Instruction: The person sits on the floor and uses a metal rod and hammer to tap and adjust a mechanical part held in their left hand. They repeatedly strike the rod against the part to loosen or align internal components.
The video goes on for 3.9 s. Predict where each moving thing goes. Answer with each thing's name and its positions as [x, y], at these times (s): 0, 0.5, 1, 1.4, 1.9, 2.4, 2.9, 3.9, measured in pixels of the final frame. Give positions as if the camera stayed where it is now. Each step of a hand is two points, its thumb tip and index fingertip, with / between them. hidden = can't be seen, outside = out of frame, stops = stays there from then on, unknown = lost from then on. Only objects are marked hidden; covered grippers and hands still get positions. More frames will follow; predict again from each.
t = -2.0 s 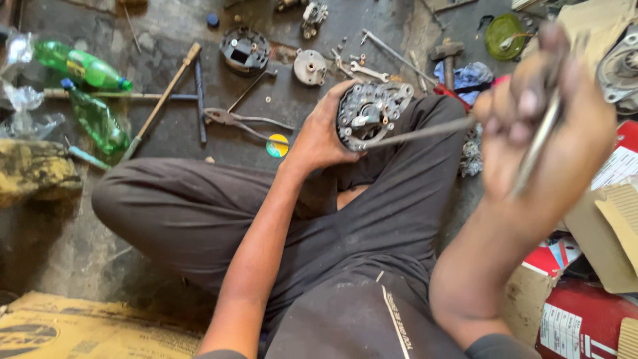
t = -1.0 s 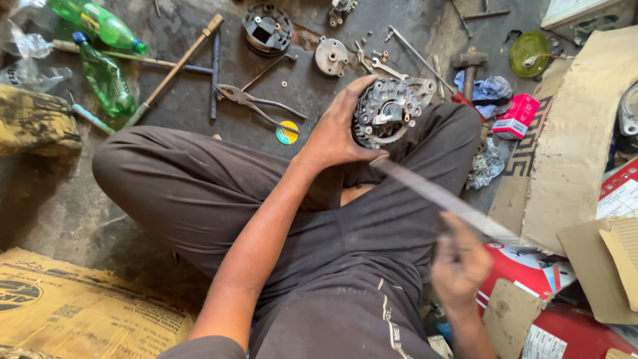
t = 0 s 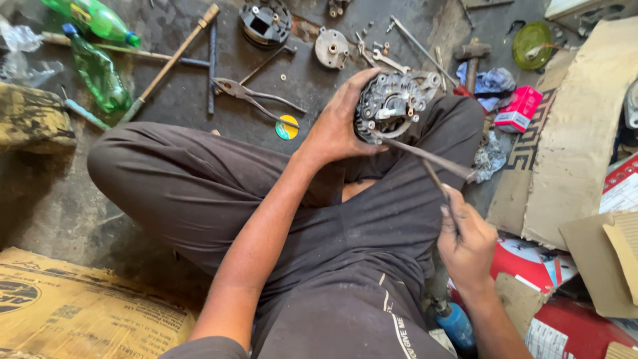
T-handle socket wrench: [431, 170] [430, 174] [431, 174] [431, 173] [516, 162] [472, 167] [462, 174] [449, 171]
left hand: [383, 147]/[374, 69] [383, 147]/[375, 69] [382, 146]/[375, 68] [375, 150]/[367, 68] [384, 143]/[367, 69] [364, 145]/[378, 69] stops
right hand: [454, 212]/[461, 190] [451, 212]/[457, 191] [451, 215]/[457, 191] [448, 212]/[456, 192] [494, 213]/[509, 192] [476, 209]/[484, 185] [464, 211]/[472, 189] [459, 214]/[467, 192]

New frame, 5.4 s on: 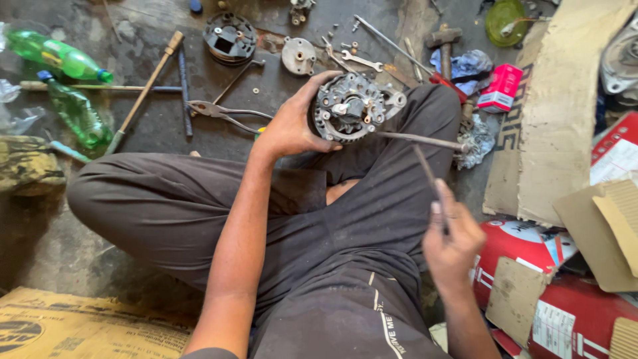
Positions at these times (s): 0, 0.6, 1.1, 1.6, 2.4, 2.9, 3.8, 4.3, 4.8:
round metal alternator housing: [353, 107] [357, 106] [357, 105] [356, 107] [362, 89] stops
T-handle socket wrench: [423, 160] [510, 149] [499, 133] [475, 122] [447, 106] [407, 93] [446, 105] [455, 104] [450, 105]
small sledge hammer: [445, 48] [445, 48] [445, 48] [445, 48] [445, 48] [445, 48] outside outside [627, 81]
blue cloth rag: [466, 69] [466, 69] [466, 69] [466, 69] [466, 69] [470, 59] [453, 35] [411, 51] [411, 51]
left hand: [337, 148]/[338, 73] [358, 148]/[330, 59] [356, 146]/[337, 68] [354, 147]/[336, 72] [422, 136]/[427, 122] [407, 134]/[415, 116] [406, 138]/[416, 121] [406, 137]/[414, 118] [403, 138]/[409, 121]
right hand: [440, 206]/[448, 185] outside/[612, 158] [628, 110]/[539, 121] [559, 102]/[509, 101] [551, 60]/[542, 64] [456, 49]/[467, 42] outside outside [606, 131]/outside

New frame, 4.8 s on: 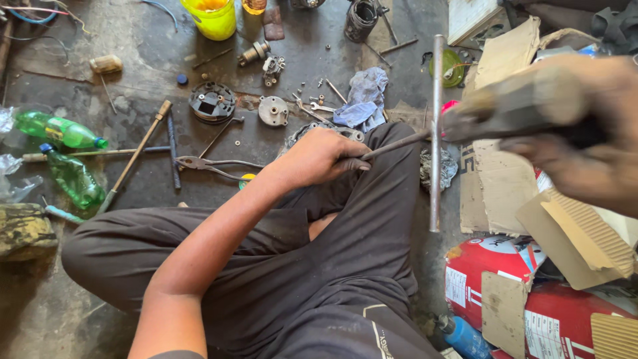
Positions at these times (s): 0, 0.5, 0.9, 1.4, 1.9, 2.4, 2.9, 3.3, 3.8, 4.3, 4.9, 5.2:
round metal alternator housing: [317, 132] [317, 132] [317, 132] [317, 132] [317, 132] [317, 132] [321, 152] [316, 152] [318, 151] stops
T-handle socket wrench: [409, 141] [405, 141] [400, 143] [397, 144] [399, 148] [396, 140] [402, 136] [383, 127] [388, 129] [395, 120] [399, 144] [412, 124]
small sledge hammer: [518, 108] [505, 109] [509, 104] [537, 97] [483, 123] [541, 128] hidden hidden hidden hidden hidden hidden
left hand: [364, 172]/[368, 156] [363, 172]/[368, 156] [357, 173]/[366, 157] [356, 172]/[365, 157] [356, 173]/[365, 159] [353, 180]/[363, 142] [321, 185]/[302, 128] [334, 178]/[279, 132] [333, 177]/[295, 129] [327, 180]/[299, 122] stops
right hand: [505, 146]/[520, 92] [477, 145]/[496, 84] [474, 145]/[478, 104] [464, 162]/[479, 119] [460, 155]/[479, 114] [504, 144]/[529, 130] [431, 179]/[426, 188] [398, 78]/[429, 50] [411, 87]/[425, 88] [371, 107]/[395, 87] [499, 153]/[474, 163] [437, 117]/[451, 61]

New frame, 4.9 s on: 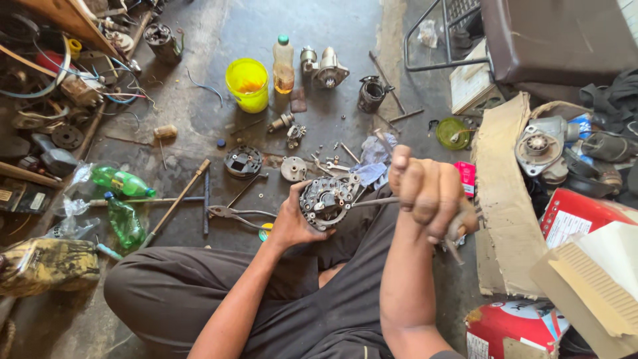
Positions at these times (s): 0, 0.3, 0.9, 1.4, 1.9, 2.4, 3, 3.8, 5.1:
T-handle socket wrench: [391, 200] [406, 184] [409, 190] [400, 190] [390, 193] [379, 192] [389, 193] [401, 181] [414, 175]
right hand: [468, 209]/[451, 218] [418, 179]/[428, 135] [474, 193]/[442, 194] [406, 174]/[418, 196] [472, 182]/[432, 217] [472, 150]/[445, 186] [369, 150]/[378, 159] [498, 175]/[458, 198] [516, 173]/[475, 192]

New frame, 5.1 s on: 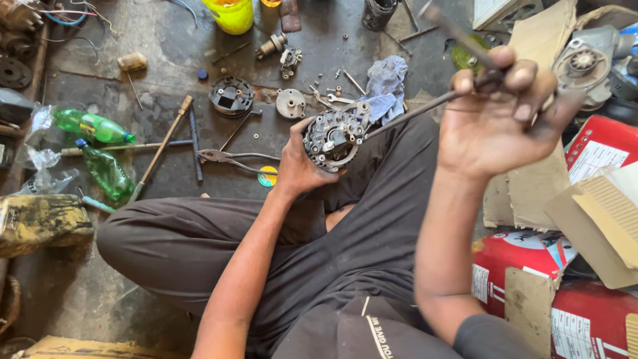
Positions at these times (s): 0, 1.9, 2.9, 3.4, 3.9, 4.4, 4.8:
round metal alternator housing: [336, 139] [336, 143] [327, 140] [313, 143] [328, 141] stops
T-handle socket wrench: [439, 101] [407, 111] [422, 103] [390, 26] [424, 122] [404, 115] [398, 109]
left hand: [344, 169]/[311, 117] [358, 163]/[308, 131] [341, 168]/[304, 122] stops
right hand: [576, 92]/[518, 118] [447, 22]/[468, 39] [477, 65]/[448, 49] [383, 56]/[426, 29] [458, 32]/[440, 22] [416, 77]/[437, 28] [431, 46]/[436, 9]

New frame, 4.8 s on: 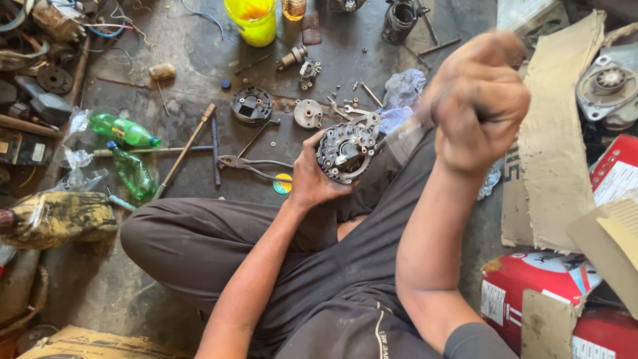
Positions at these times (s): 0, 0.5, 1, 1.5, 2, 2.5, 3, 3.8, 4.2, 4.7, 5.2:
T-handle socket wrench: [411, 125] [439, 110] [440, 129] [404, 123] [436, 122] [404, 128] [435, 107] [433, 144] [432, 121] [437, 127] [448, 112]
right hand: [445, 65]/[452, 29] [460, 86]/[479, 33] [508, 70]/[521, 8] [425, 81]/[464, 12] [498, 62]/[506, 6] [427, 61]/[458, 30] [479, 68]/[479, 35] [495, 91]/[488, 80] [454, 117]/[461, 81] [514, 109]/[549, 53] [479, 89]/[500, 31]

